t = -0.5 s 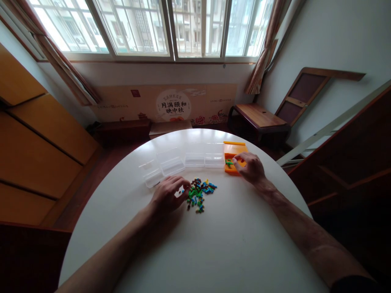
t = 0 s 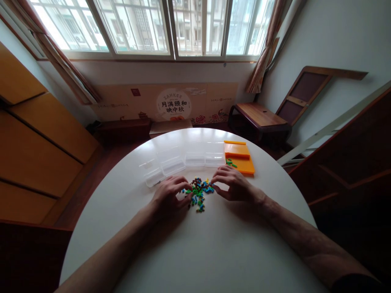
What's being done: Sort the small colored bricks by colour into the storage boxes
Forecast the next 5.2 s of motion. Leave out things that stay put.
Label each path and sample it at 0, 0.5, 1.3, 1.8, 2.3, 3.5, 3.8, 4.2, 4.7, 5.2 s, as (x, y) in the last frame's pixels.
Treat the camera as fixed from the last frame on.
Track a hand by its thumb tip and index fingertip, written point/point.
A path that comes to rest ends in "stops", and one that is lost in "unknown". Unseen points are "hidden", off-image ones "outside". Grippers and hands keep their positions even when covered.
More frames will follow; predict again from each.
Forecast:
right hand: (215, 187)/(212, 187) (213, 191)/(210, 190) (211, 190)/(210, 191) (211, 191)/(210, 190) (211, 189)/(211, 186) (238, 155)/(237, 156) (237, 157)/(236, 157) (213, 185)/(211, 185) (213, 186)/(210, 186) (211, 187)/(208, 187)

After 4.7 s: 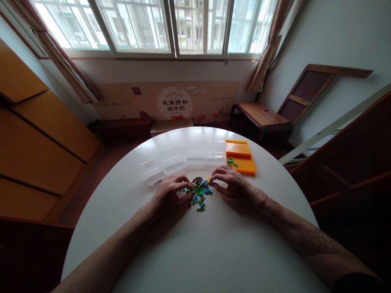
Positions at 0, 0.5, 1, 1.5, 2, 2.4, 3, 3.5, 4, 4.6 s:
small green brick: hidden hidden (201, 192) (203, 191) (220, 168) (232, 160) hidden hidden hidden hidden
small green brick: hidden hidden hidden hidden hidden hidden hidden hidden (193, 185) (202, 190)
left hand: (193, 192)/(192, 192) (190, 185)/(190, 186) (200, 194)/(199, 192) (202, 195)/(201, 195) (189, 188)/(189, 188) (184, 191)/(185, 190) (184, 191)/(186, 191) (185, 186)/(185, 187) (192, 186)/(191, 186) (199, 192)/(198, 192)
right hand: (213, 185)/(211, 185) (212, 186)/(209, 185) (207, 194)/(207, 190) (207, 194)/(204, 191) (223, 169)/(222, 170) (234, 159)/(236, 161) (232, 161)/(234, 162) (232, 161)/(233, 162) (211, 184)/(210, 185) (205, 193)/(204, 191)

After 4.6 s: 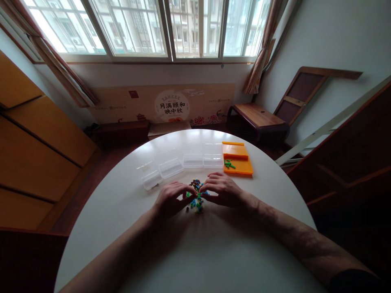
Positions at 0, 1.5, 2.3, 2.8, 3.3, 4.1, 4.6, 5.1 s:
small green brick: hidden hidden (193, 190) (201, 194) (206, 185) (225, 163) hidden hidden
left hand: (196, 196)/(195, 196) (182, 193)/(183, 192) (193, 190)/(193, 191) (202, 195)/(201, 196) (192, 192)/(195, 191) (185, 193)/(188, 192) stops
right hand: (202, 197)/(201, 195) (223, 171)/(220, 172) (206, 190)/(205, 190) (202, 198)/(203, 194) (210, 185)/(209, 186) (228, 164)/(228, 164) (225, 166)/(225, 167) (225, 167)/(224, 168)

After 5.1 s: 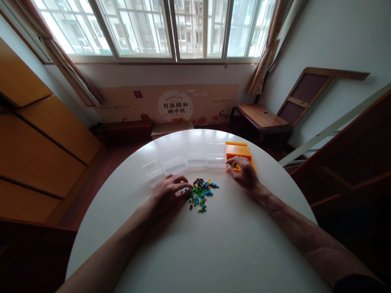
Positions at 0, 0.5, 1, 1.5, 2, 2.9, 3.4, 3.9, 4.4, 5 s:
small green brick: hidden hidden hidden (197, 186) (203, 190) (231, 162) hidden hidden hidden hidden
small green brick: hidden hidden hidden hidden hidden hidden hidden (202, 187) (206, 190) (229, 162)
left hand: (190, 190)/(192, 189) (190, 190)/(191, 190) (188, 184)/(189, 185) (195, 188)/(195, 188) (200, 191)/(201, 192) (187, 190)/(186, 190) (187, 184)/(188, 186) (202, 188)/(201, 190) (206, 192)/(205, 193) (188, 191)/(189, 191)
right hand: (229, 166)/(228, 166) (228, 165)/(228, 167) (225, 168)/(223, 170) (208, 190)/(207, 190) (207, 190)/(207, 191) (233, 162)/(233, 163) (229, 164)/(228, 166) (207, 194)/(208, 190) (208, 192)/(207, 192) (232, 161)/(232, 163)

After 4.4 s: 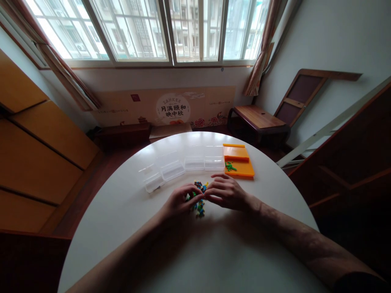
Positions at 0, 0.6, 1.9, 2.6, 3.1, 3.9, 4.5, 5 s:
small green brick: (203, 195) (227, 166) hidden hidden hidden hidden hidden hidden
small green brick: hidden hidden (199, 194) (202, 190) (229, 166) hidden hidden hidden
small green brick: hidden hidden hidden hidden hidden (193, 192) (202, 194) (203, 194)
left hand: (204, 197)/(203, 198) (186, 196)/(187, 196) (198, 195)/(199, 194) (198, 197)/(200, 194) (186, 200)/(187, 199) (191, 195)/(193, 195) (200, 199)/(201, 197) (200, 199)/(202, 198)
right hand: (206, 198)/(205, 197) (230, 164)/(230, 166) (203, 199)/(205, 195) (206, 192)/(205, 193) (231, 165)/(232, 167) (216, 180)/(216, 182) (205, 198)/(205, 195) (206, 196)/(204, 195)

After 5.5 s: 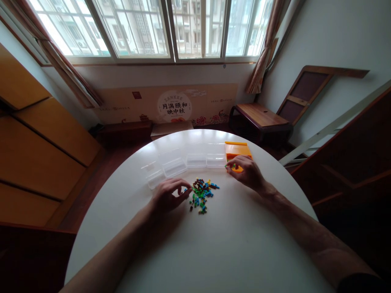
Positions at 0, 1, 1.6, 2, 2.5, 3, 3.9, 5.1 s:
small green brick: hidden hidden hidden (196, 188) (202, 190) (204, 192) (206, 189) (230, 163)
left hand: (191, 190)/(191, 191) (191, 192)/(193, 194) (191, 192)/(192, 193) (193, 190)/(195, 190) (201, 191)/(200, 189) (205, 194)/(203, 192) (204, 193)/(205, 190) (191, 199)/(195, 199)
right hand: (228, 167)/(228, 168) (232, 162)/(232, 164) (229, 165)/(229, 167) (211, 188)/(210, 187) (208, 193)/(207, 191) (207, 193)/(207, 191) (209, 191)/(208, 192) (232, 162)/(232, 164)

